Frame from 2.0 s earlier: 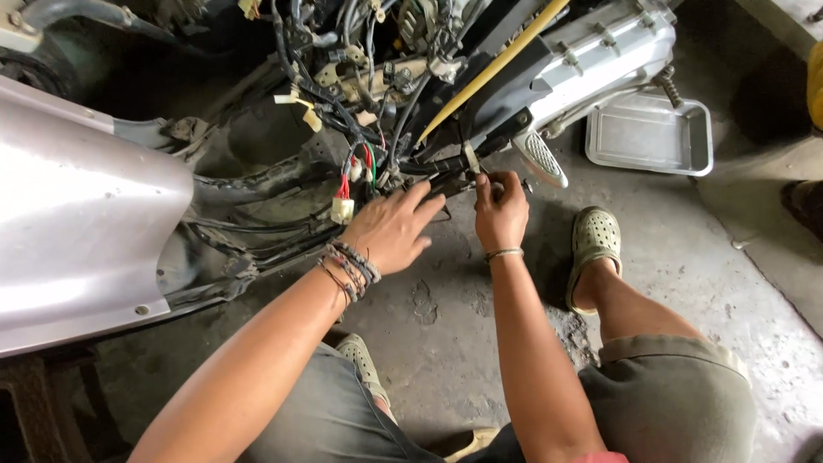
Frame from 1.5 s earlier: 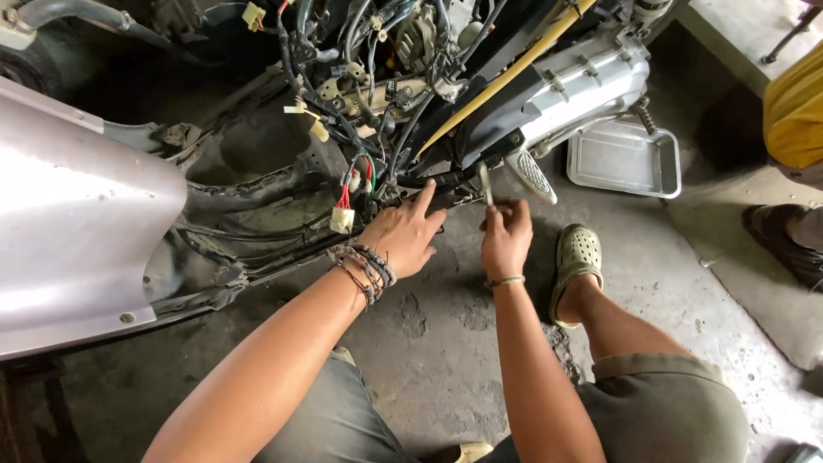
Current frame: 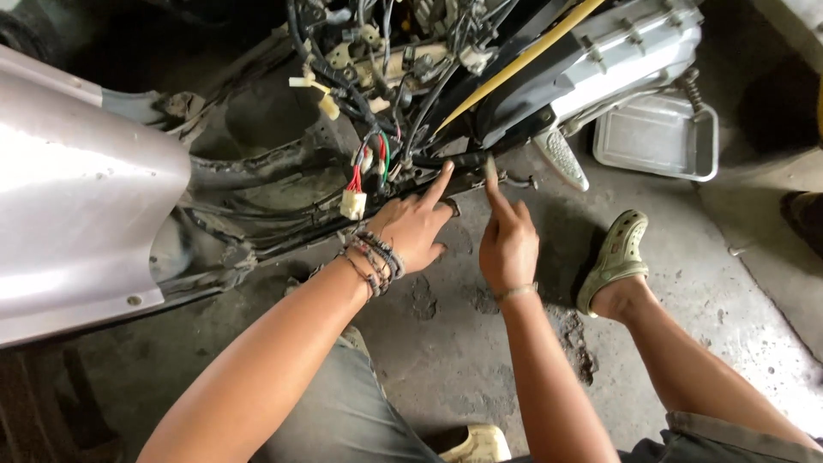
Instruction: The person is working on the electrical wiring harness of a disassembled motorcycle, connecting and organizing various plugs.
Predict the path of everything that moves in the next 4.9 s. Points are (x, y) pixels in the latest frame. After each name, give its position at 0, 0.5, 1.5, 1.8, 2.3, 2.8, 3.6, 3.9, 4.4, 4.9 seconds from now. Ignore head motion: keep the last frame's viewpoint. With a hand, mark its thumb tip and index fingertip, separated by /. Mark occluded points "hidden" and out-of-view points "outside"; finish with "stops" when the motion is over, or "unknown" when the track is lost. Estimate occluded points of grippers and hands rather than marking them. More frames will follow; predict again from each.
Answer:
pale toothbrush: (492, 177) (497, 153) (502, 212) (511, 147) (506, 156) (495, 161) (498, 152) (494, 167) (484, 140) (502, 243)
left hand: (439, 249)/(447, 213) (438, 247)/(444, 212) (442, 254)/(449, 218) (441, 255)/(447, 214) (444, 251)/(451, 204) (443, 222)/(443, 169) (442, 231)/(438, 164) (438, 235)/(439, 180) (429, 231)/(430, 188) (441, 232)/(441, 200)
right hand: (495, 218)/(489, 174) (496, 197)/(493, 157) (506, 248)/(499, 212) (516, 189)/(510, 146) (507, 200)/(503, 165) (517, 189)/(495, 165) (507, 191)/(496, 157) (506, 214)/(494, 178) (481, 193)/(483, 150) (500, 266)/(502, 238)

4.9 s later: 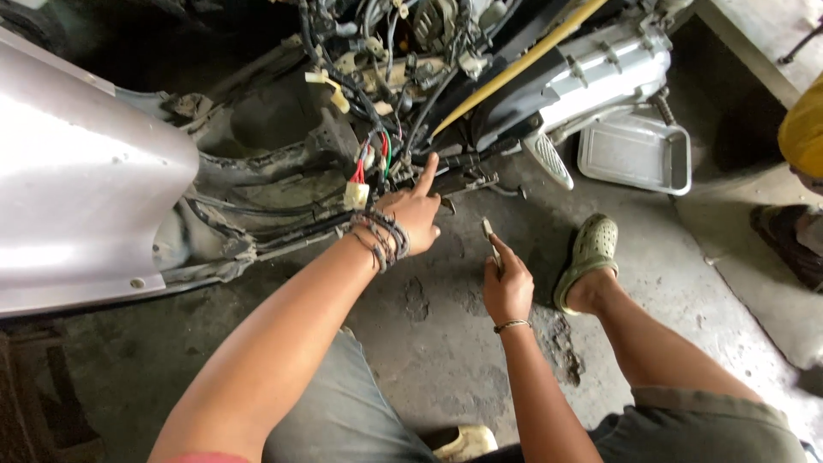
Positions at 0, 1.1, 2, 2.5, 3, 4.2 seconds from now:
pale toothbrush: (492, 242) hidden (514, 210) (458, 142) (493, 115) (501, 102)
left hand: (435, 228)/(434, 198) (405, 283)/(407, 268) (434, 216)/(422, 201) (423, 118)/(427, 99) (408, 148)/(410, 121) (404, 148)/(404, 121)
right hand: (490, 264)/(492, 237) (475, 281)/(475, 271) (533, 223)/(513, 211) (489, 155)/(481, 140) (519, 127)/(515, 119) (529, 120)/(517, 106)

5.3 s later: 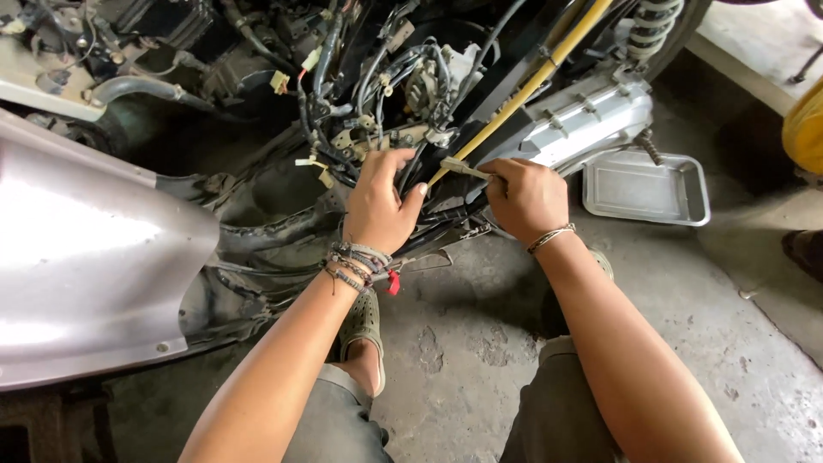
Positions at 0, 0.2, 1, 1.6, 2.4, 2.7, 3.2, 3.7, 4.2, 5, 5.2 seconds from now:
pale toothbrush: (469, 171) (483, 158) (477, 146) (480, 158) (471, 133) (462, 174) (458, 176) (494, 151) (500, 157) (475, 162) (469, 172)
left hand: (419, 183)/(410, 153) (416, 188)/(409, 160) (408, 181)/(408, 163) (414, 177)/(413, 162) (411, 189)/(408, 166) (411, 189)/(413, 162) (413, 193)/(411, 165) (405, 189)/(408, 160) (394, 190)/(400, 162) (376, 173)/(384, 152) (331, 153)/(334, 134)
right hand: (497, 182)/(486, 172) (510, 172)/(499, 161) (508, 159)/(493, 146) (496, 183)/(487, 174) (495, 172)/(471, 132) (488, 198)/(462, 173) (476, 208)/(455, 176) (517, 173)/(508, 157) (520, 175)/(513, 160) (500, 171)/(493, 162) (497, 182)/(490, 175)

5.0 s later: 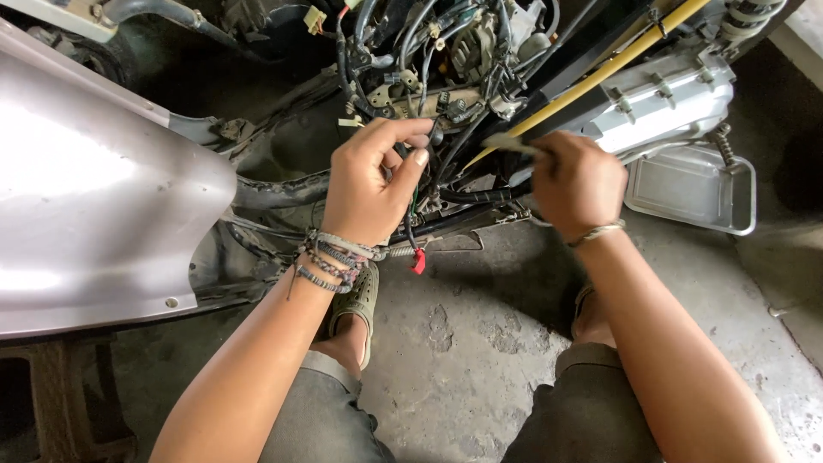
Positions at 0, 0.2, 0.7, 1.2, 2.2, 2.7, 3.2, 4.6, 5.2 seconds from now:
pale toothbrush: (518, 147) (510, 158) (477, 160) (501, 144) (480, 157) (494, 167) (476, 200) (466, 185) (483, 188)
left hand: (420, 149)/(432, 126) (374, 121)/(380, 98) (326, 111)/(319, 107) (407, 133)/(399, 124) (466, 169)/(450, 126) (431, 155)/(427, 127) (351, 117)/(358, 101) (402, 140)/(407, 128) (403, 140)/(410, 125)
right hand: (544, 160)/(538, 150) (539, 172)/(533, 163) (499, 170)/(493, 165) (523, 165)/(518, 154) (485, 180)/(483, 162) (507, 192)/(501, 188) (511, 211)/(508, 201) (482, 177)/(475, 180) (506, 197)/(504, 198)

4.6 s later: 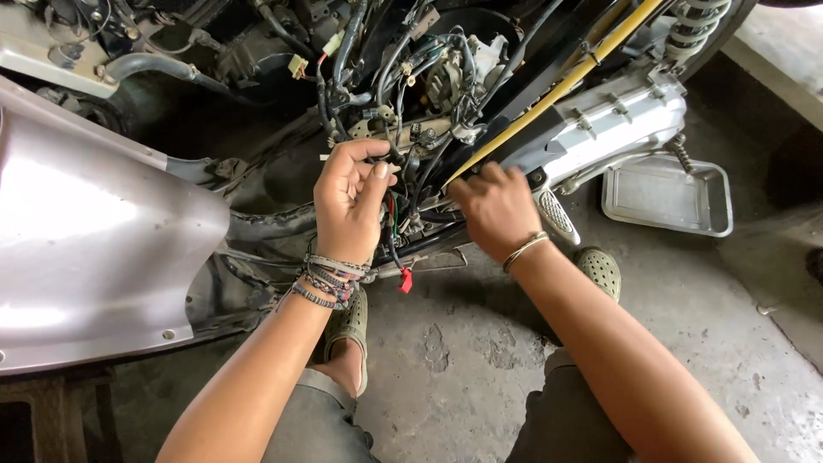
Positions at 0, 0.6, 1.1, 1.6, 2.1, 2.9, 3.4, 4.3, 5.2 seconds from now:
pale toothbrush: (453, 202) (470, 204) (462, 218) (474, 220) (476, 262) (524, 290) (509, 280) (455, 279) (482, 265)
black cable with red terminal cap: (405, 279) (405, 279) (405, 279) (405, 279) (405, 279) (416, 282) (441, 298) (439, 292) (448, 285)
left hand: (384, 164)/(389, 153) (384, 164)/(390, 150) (369, 156)/(374, 144) (365, 160)/(363, 144) (350, 237)/(354, 224) (407, 286)/(401, 261) (432, 276)/(429, 279) (436, 272)/(426, 272) (444, 270)/(434, 266)
right hand: (467, 193)/(460, 197) (493, 212)/(492, 212) (488, 224)/(484, 218) (501, 219)/(505, 219) (499, 255)/(495, 251) (548, 285)/(543, 275) (542, 276)/(533, 269) (478, 271)/(472, 267) (513, 259)/(505, 253)

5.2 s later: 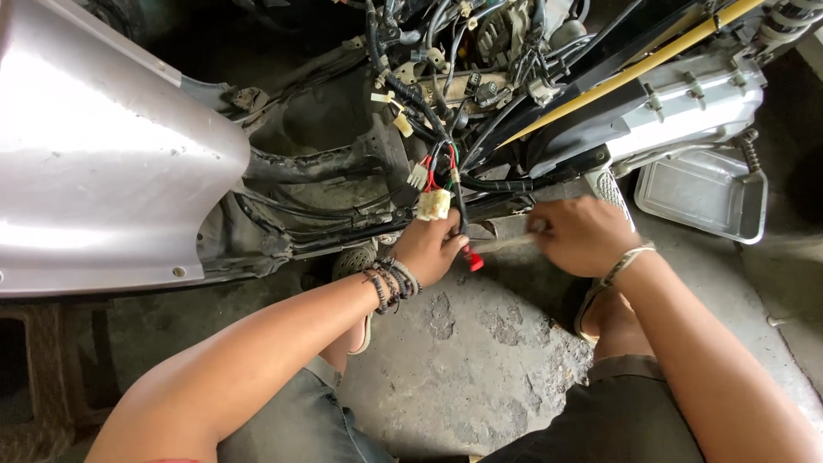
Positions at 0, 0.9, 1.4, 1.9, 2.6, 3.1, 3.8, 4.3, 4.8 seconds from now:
pale toothbrush: (508, 240) (476, 258) (477, 249) (496, 243) (517, 240) (529, 257) (473, 250) (461, 253) (459, 252)
black cable with red terminal cap: (472, 257) (464, 267) (465, 267) (460, 264) (457, 265) (455, 263) (439, 259) (437, 263) (434, 264)
left hand: (466, 241)/(456, 236) (455, 245)/(446, 245) (455, 246)/(445, 247) (453, 244)/(443, 245) (449, 246)/(448, 246) (458, 278)/(445, 243) (449, 277)/(436, 248) (439, 279)/(433, 252) (426, 271)/(436, 248)
right hand: (542, 238)/(533, 232) (502, 251)/(502, 245) (498, 246)/(493, 237) (525, 237)/(517, 229) (543, 239)/(537, 236) (556, 254)/(554, 254) (487, 246)/(494, 248) (471, 253)/(482, 250) (471, 254)/(481, 246)

